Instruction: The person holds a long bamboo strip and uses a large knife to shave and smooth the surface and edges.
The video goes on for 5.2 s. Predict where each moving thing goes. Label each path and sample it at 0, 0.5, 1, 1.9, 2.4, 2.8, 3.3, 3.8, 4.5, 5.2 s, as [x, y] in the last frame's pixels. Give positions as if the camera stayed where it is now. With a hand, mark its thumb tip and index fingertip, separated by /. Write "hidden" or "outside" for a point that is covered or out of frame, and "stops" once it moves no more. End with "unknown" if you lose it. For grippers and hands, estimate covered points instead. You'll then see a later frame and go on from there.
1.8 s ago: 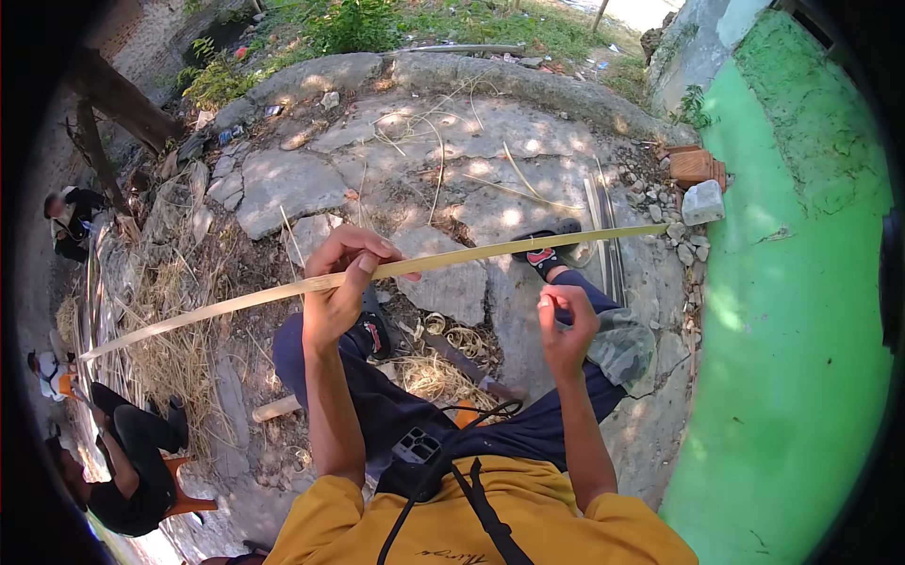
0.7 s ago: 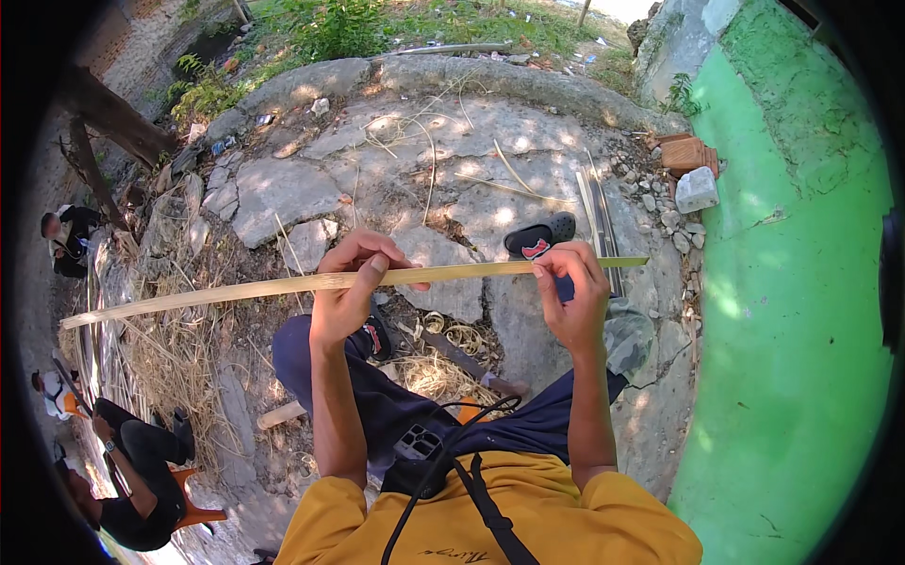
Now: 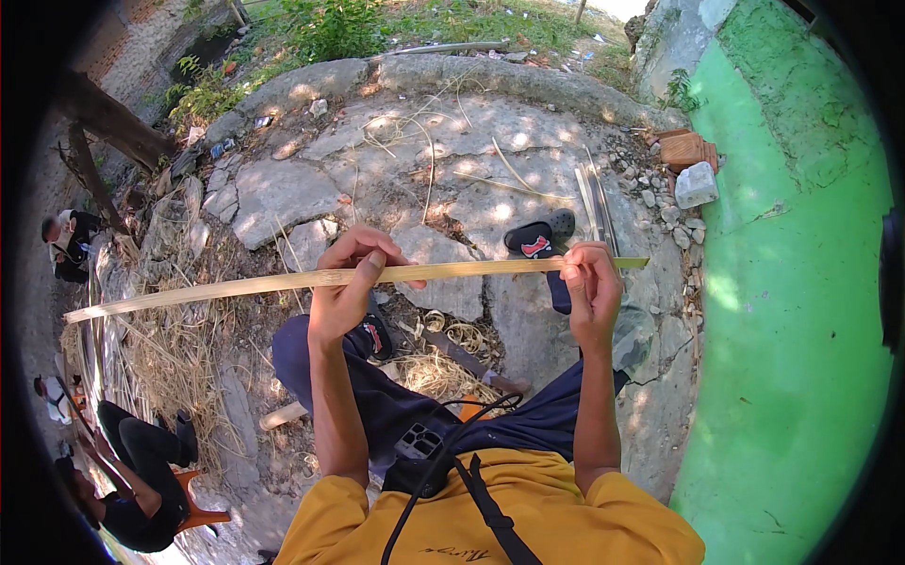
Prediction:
long bamboo strip: [359, 275] [320, 303] [306, 319] [290, 237] [342, 172] [338, 173] [333, 175] [330, 176] [305, 197] [502, 147]
left hand: [379, 249]/[389, 247] [401, 249]/[401, 238] [412, 257]/[409, 241] [390, 227]/[411, 240] [400, 224]/[399, 218] [396, 224]/[393, 224] [394, 230]/[397, 212] [402, 236]/[382, 204] [380, 239]/[363, 190] [327, 205]/[312, 198]
right hand: [567, 261]/[569, 261] [522, 303]/[527, 304] [492, 356]/[494, 349] [492, 298]/[492, 294] [486, 315]/[478, 317] [482, 315]/[471, 320] [484, 313]/[482, 312] [480, 315]/[478, 313] [497, 335]/[491, 336] [526, 290]/[522, 308]

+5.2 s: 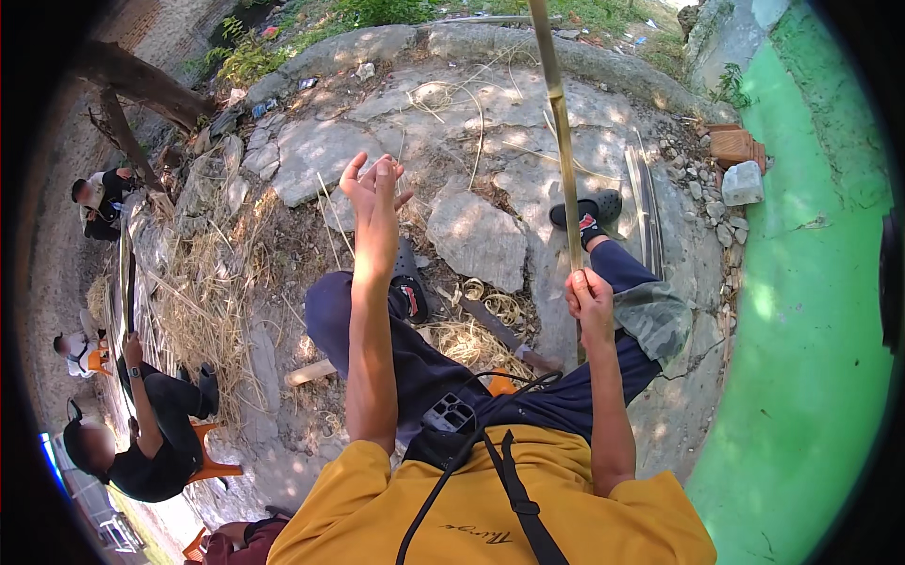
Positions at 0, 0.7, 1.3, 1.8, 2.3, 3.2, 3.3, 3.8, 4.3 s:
long bamboo strip: [560, 120] [441, 165] [432, 233] [350, 209] [409, 243] [365, 206] [365, 164] [374, 261] [434, 354]
large knife: [506, 336] [506, 336] [506, 336] [505, 335] [502, 334] [518, 280] [526, 274] [547, 267] [473, 287]
left hand: [379, 161]/[362, 155] [389, 207]/[411, 162] [360, 234]/[355, 228] [337, 234]/[340, 226] [406, 275]/[406, 264] [391, 184]/[398, 173] [404, 115]/[414, 99] [411, 239]/[415, 199] [456, 326]/[465, 319]
right hand: [573, 267]/[567, 285] [585, 270]/[590, 269] [582, 220]/[583, 211] [523, 355]/[531, 345] [522, 362]/[529, 350] [533, 317]/[539, 318] [533, 310]/[537, 313] [536, 305]/[540, 313] [495, 333]/[503, 327]

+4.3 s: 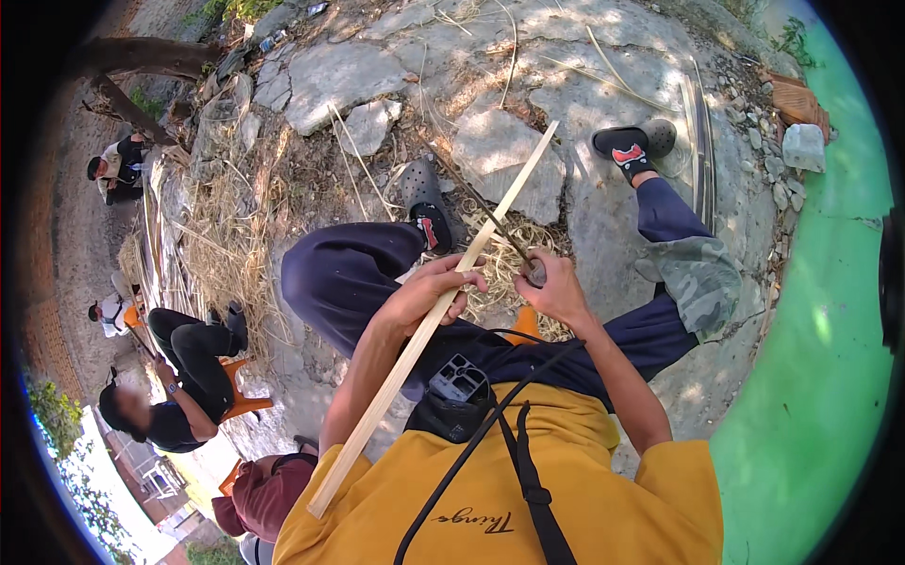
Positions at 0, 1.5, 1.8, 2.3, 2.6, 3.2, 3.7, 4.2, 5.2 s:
long bamboo strip: [445, 301] [462, 308] [472, 298] [482, 278] [482, 277] [486, 285] [483, 292] stops
large knife: [495, 222] [502, 220] [504, 211] [478, 232] [478, 232] [486, 225] [489, 224] [513, 192] [489, 219]
left hand: [471, 270]/[484, 260] [484, 275]/[497, 279] [494, 266]/[508, 272] [492, 271]/[502, 278] [496, 270]/[502, 277] [501, 271]/[505, 283] [499, 280]/[502, 292] stops
right hand: [519, 275]/[529, 267] [531, 278]/[544, 254] [531, 274]/[544, 253] [513, 285]/[523, 275] [513, 281]/[523, 276] [512, 281]/[522, 280] [517, 279]/[525, 278] [527, 256]/[534, 256] [523, 281]/[530, 277]

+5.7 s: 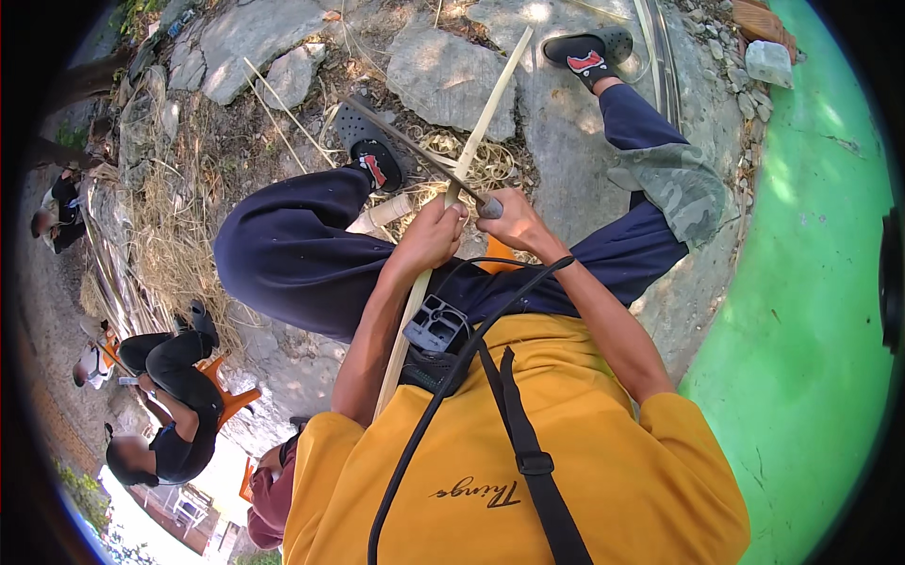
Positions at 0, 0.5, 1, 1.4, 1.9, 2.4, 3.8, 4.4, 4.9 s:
large knife: [431, 161] [431, 155] [456, 125] [470, 117] [450, 126] [468, 109] [475, 111] [451, 137] [436, 139]
right hand: [483, 216]/[491, 210] [483, 210]/[488, 205] [489, 186]/[497, 184] [495, 174]/[503, 177] [483, 181]/[488, 180] [494, 164]/[503, 167] [498, 175]/[506, 179] [491, 201]/[496, 199] [484, 190]/[493, 187]

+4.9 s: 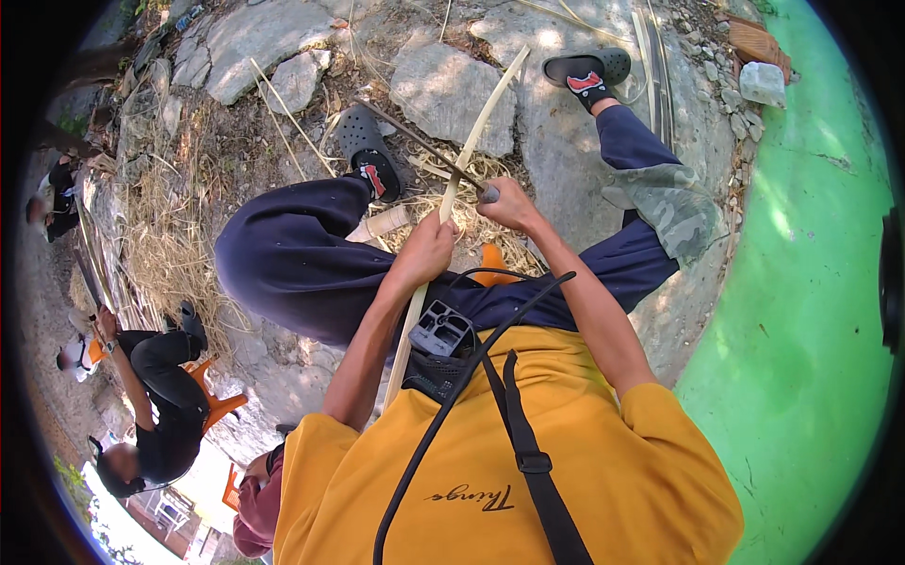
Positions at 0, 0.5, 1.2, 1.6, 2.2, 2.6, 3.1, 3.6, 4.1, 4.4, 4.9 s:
long bamboo strip: [440, 233] [438, 228] [442, 236] [444, 234] [443, 232] [438, 232] [443, 235] [445, 234] [445, 230] [427, 241] [291, 156]
large knife: [436, 153] [429, 156] [429, 167] [439, 172] [444, 144] [431, 159] [444, 142] [462, 121] [486, 118] [526, 137] [516, 142]
left hand: [451, 220]/[453, 227] [451, 212]/[452, 220] [457, 217]/[458, 227] [459, 218]/[460, 228] [458, 217]/[459, 228] [452, 218]/[454, 229] [455, 222]/[460, 232] [458, 222]/[460, 233] [456, 227]/[456, 222] [437, 212]/[439, 200] [329, 136]/[364, 108]
right hand: [481, 204]/[489, 201] [476, 206]/[483, 203] [479, 224]/[485, 220] [478, 223]/[486, 220] [476, 201]/[484, 200] [472, 212]/[480, 210] [478, 198]/[485, 197] [484, 178]/[491, 181] [492, 170]/[497, 174] [517, 186]/[524, 193] [511, 188]/[518, 195]

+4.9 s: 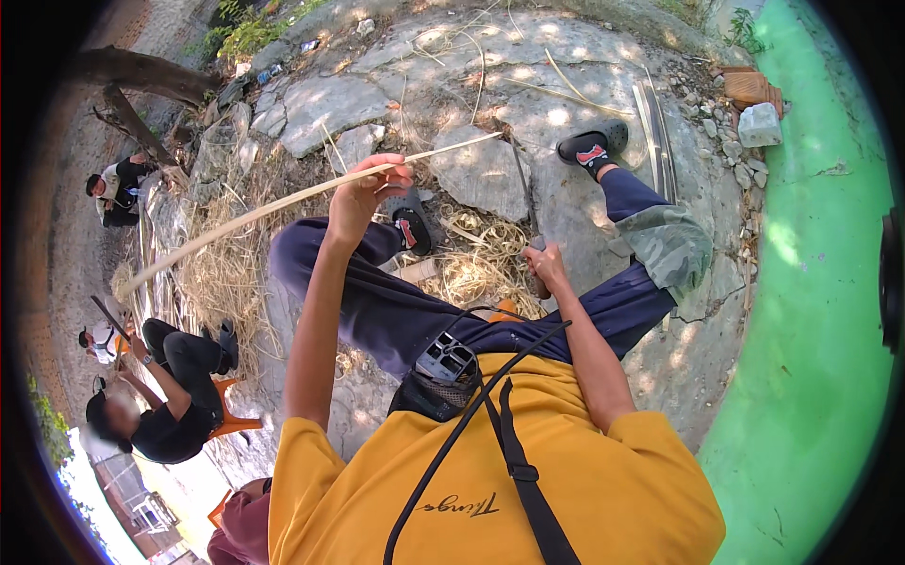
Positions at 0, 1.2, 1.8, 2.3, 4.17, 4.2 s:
long bamboo strip: [346, 179] [418, 250] [439, 264] [437, 262] [424, 261] [424, 261]
large knife: [529, 205] [475, 195] [462, 184] [451, 189] [438, 193] [438, 193]
left hand: [374, 169]/[400, 155] [434, 199]/[436, 198] [448, 207]/[442, 207] [449, 208]/[443, 210] stops
right hand: [525, 246]/[531, 252] [486, 253]/[494, 260] [478, 237]/[484, 241] [473, 244]/[481, 248] [460, 247]/[471, 247] [459, 247]/[471, 247]

